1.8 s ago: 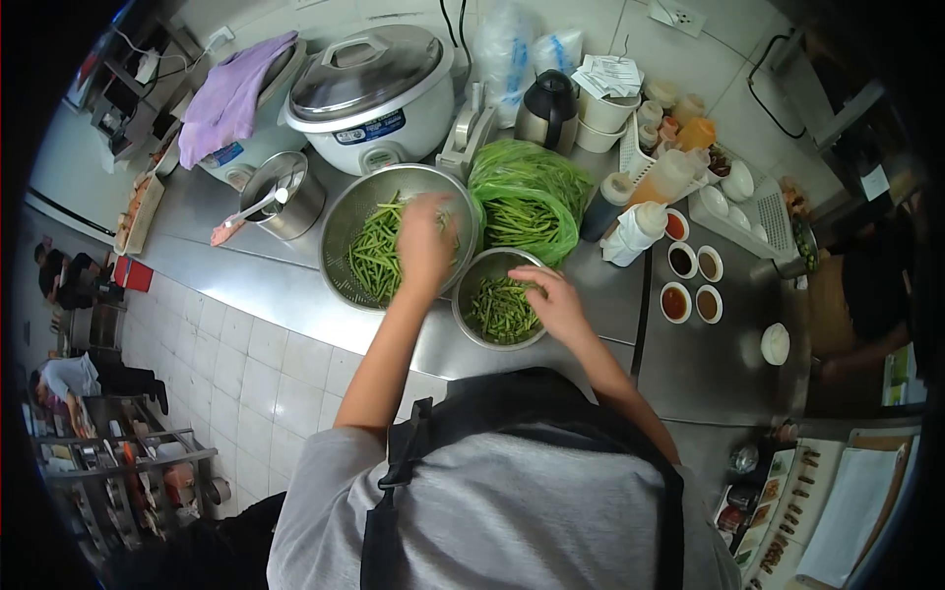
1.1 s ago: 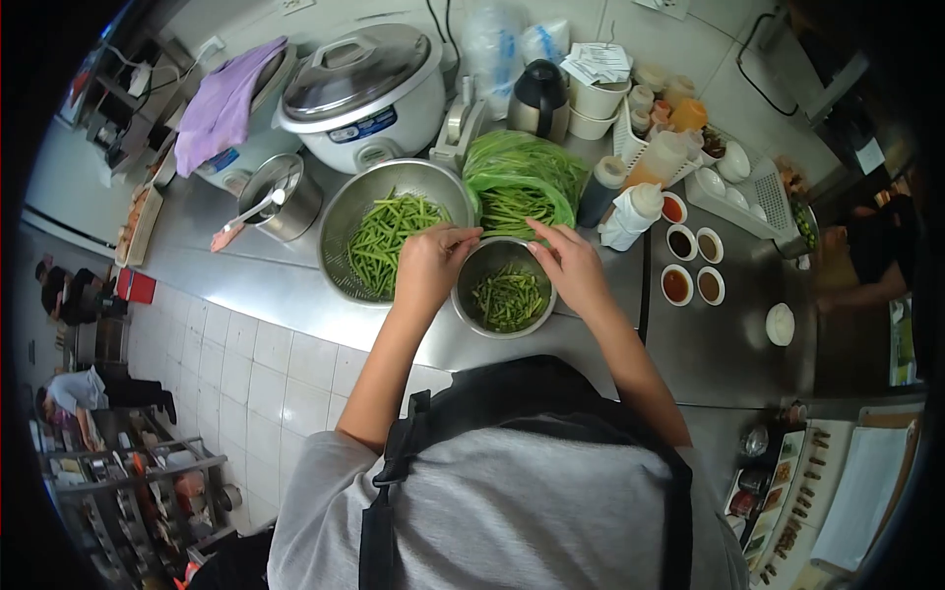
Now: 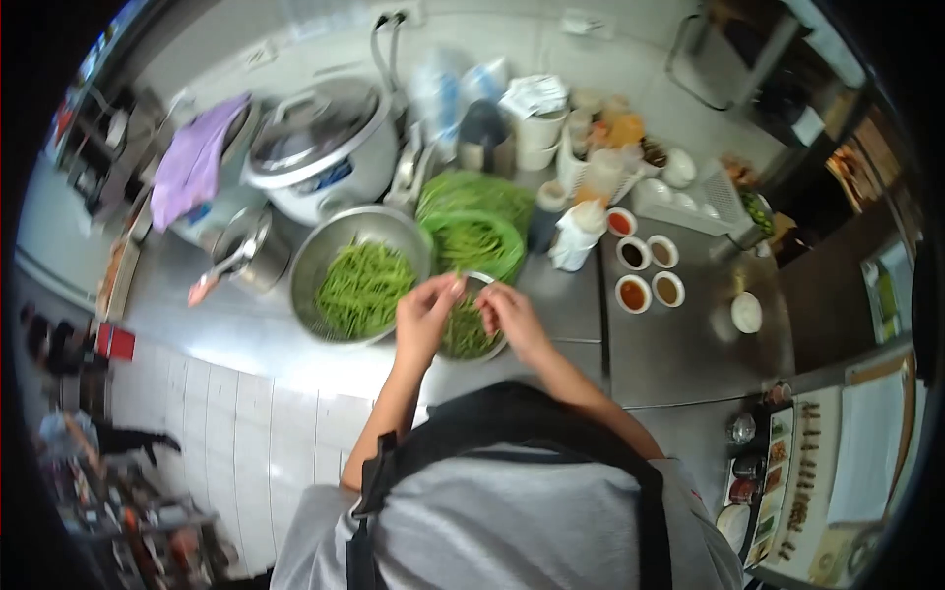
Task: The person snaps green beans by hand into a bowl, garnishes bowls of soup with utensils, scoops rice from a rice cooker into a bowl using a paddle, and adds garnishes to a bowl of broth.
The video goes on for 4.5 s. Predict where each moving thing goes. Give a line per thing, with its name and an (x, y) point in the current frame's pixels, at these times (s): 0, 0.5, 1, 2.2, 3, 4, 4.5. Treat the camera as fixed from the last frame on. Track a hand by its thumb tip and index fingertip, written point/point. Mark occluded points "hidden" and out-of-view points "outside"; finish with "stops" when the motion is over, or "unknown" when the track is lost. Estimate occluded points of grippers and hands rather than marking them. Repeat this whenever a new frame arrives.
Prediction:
white square dish of spring rolls: hidden hidden (115, 452) (228, 335) (320, 268) (714, 367) (705, 356)
green bean: (470, 292) (446, 293) hidden hidden hidden hidden hidden
left hand: (457, 286)/(458, 278) (442, 289)/(447, 286) (346, 281)/(322, 271) (252, 354)/(253, 363) (276, 302)/(285, 301) (669, 362)/(675, 346) (667, 367)/(667, 346)
right hand: (488, 288)/(478, 306) (457, 313)/(453, 318) (454, 302)/(449, 296) (483, 296)/(481, 293) (642, 350)/(638, 353) (702, 427)/(700, 418) (729, 343)/(736, 332)

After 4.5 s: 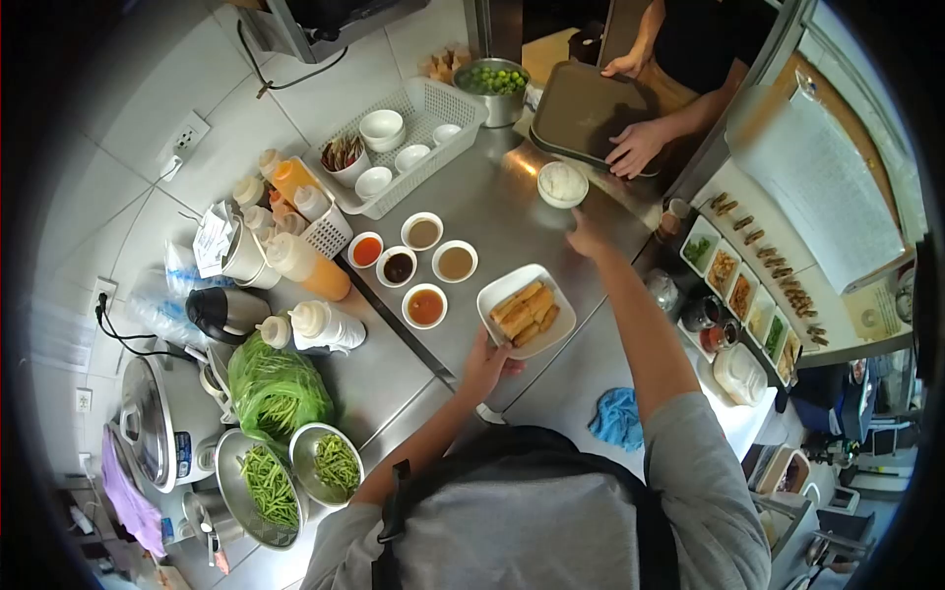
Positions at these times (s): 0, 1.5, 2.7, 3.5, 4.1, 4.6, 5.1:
white square dish of spring rolls: (526, 311) (547, 248) hidden hidden hidden hidden hidden
small white bowl of rice: (563, 184) (559, 120) hidden hidden hidden hidden hidden
left hand: (507, 343)/(495, 318) (205, 217)/(195, 190) (382, 573)/(381, 570) outside outside outside outside
right hand: (568, 233)/(568, 212) (627, 359)/(626, 353) (247, 539)/(236, 534) outside outside outside outside

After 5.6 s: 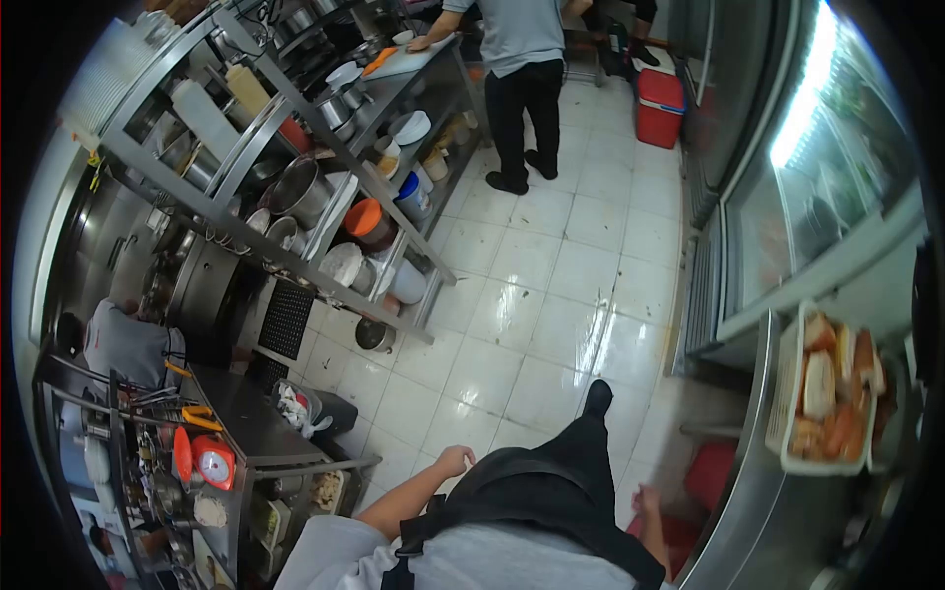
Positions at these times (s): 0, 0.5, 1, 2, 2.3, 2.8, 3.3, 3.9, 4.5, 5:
left hand: (462, 464)/(471, 464) (503, 371)/(504, 363) (479, 308)/(495, 301) (506, 283)/(510, 288) (499, 276)/(503, 281) (532, 334)/(532, 337) (535, 567)/(533, 570) (569, 501)/(574, 494) outside unknown
right hand: (640, 482)/(638, 486) (670, 300)/(667, 308) (628, 262)/(627, 268) (500, 146)/(504, 151) (519, 168)/(523, 172) (472, 250)/(474, 251) (448, 382)/(451, 381) outside outside outside

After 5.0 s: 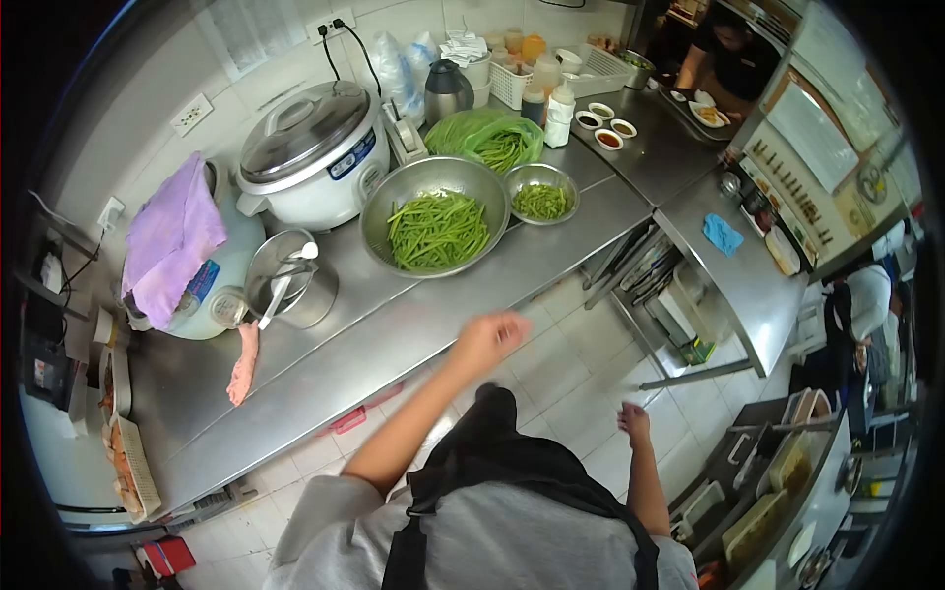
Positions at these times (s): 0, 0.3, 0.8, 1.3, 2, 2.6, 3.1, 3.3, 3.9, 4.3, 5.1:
green bean: hidden hidden hidden hidden hidden (519, 121) (545, 135) (547, 139) (541, 153) (546, 160) hidden
left hand: (519, 333)/(522, 329) (505, 145)/(503, 140) (503, 137)/(503, 134) (493, 155)/(493, 149) (506, 154)/(504, 148) (510, 120)/(507, 117) (542, 143)/(538, 141) (547, 148)/(541, 146) (534, 147)/(526, 148) (552, 162)/(547, 162) (498, 149)/(495, 146)
right hand: (624, 402)/(621, 406) (619, 264)/(611, 260) (585, 147)/(576, 145) (535, 141)/(520, 127) (524, 156)/(515, 153) (533, 128)/(536, 133) (553, 126)/(548, 141) (554, 127)/(551, 141) (555, 154)/(551, 168) (550, 151)/(551, 158) (524, 141)/(510, 123)

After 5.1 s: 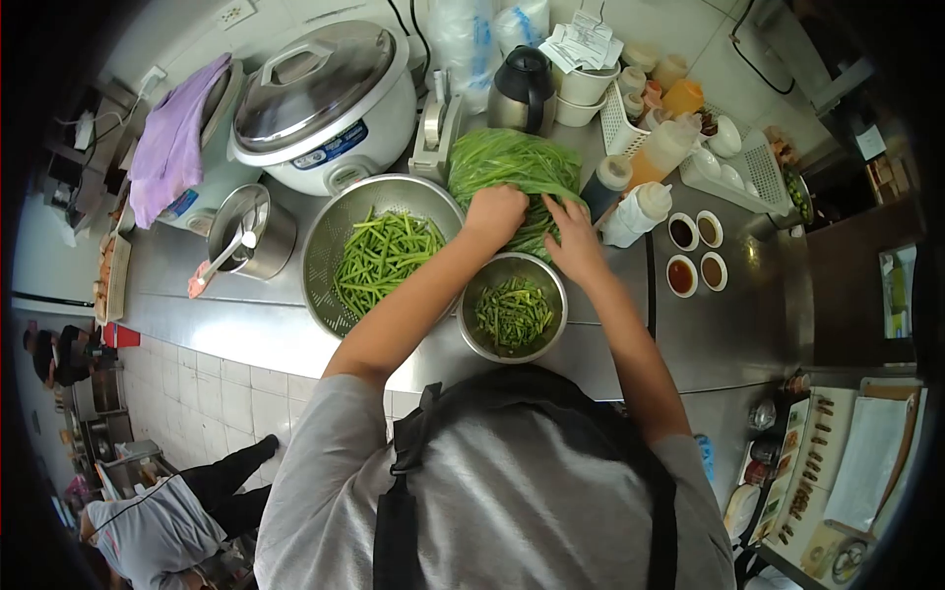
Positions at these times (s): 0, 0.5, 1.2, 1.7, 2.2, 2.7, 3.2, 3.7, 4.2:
green bean: hidden (509, 246) (502, 307) (497, 302) hidden hidden hidden hidden hidden
green bean: hidden hidden hidden hidden hidden hidden (526, 236) (509, 292) (510, 283)
left hand: (518, 216)/(518, 209) (495, 252)/(495, 239) (504, 306)/(510, 298) (483, 312)/(486, 302) (468, 239)/(478, 225) (487, 199)/(488, 199) (518, 235)/(517, 226) (506, 277)/(516, 275) (488, 280)/(493, 274)
right hand: (551, 231)/(550, 195) (529, 260)/(532, 253) (525, 310)/(510, 325) (521, 297)/(508, 307) (528, 236)/(516, 220) (526, 201)/(515, 183) (534, 240)/(539, 233) (547, 271)/(530, 275) (532, 293)/(517, 302)

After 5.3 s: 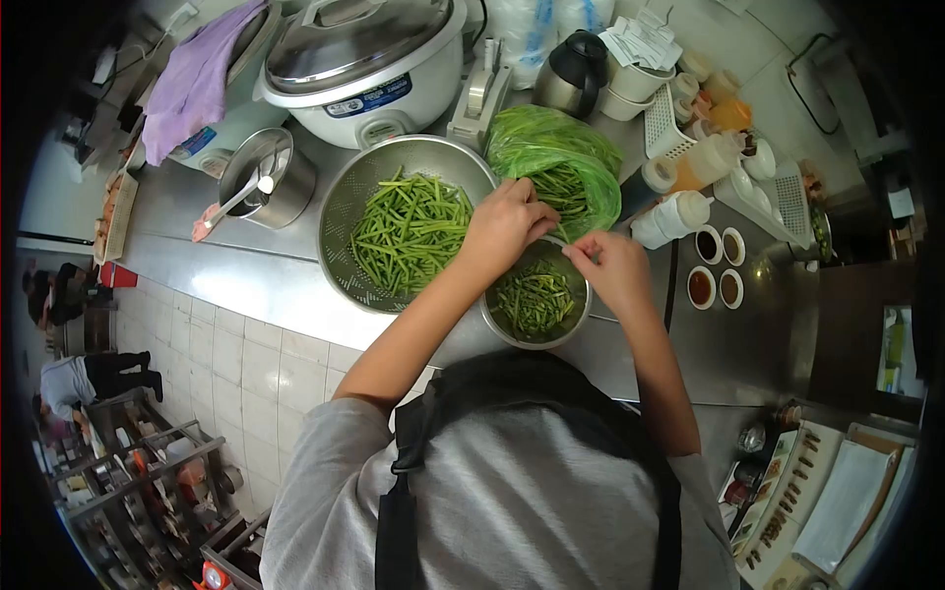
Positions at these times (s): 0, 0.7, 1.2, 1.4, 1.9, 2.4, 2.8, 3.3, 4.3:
green bean: (561, 232) (527, 276) hidden hidden hidden hidden hidden hidden hidden
green bean: hidden hidden hidden hidden (565, 233) (548, 302) (534, 295) (530, 284) hidden
left hand: (546, 226)/(551, 212) (527, 262)/(525, 256) (472, 266)/(466, 253) (417, 248)/(413, 223) unknown
right hand: (570, 249)/(580, 248) (537, 297)/(521, 311) (572, 253)/(556, 265) (563, 205)/(558, 211) (567, 228)/(577, 232) (563, 321)/(578, 327) (596, 304)/(578, 311) (553, 295)/(538, 310) (540, 200)/(545, 193)

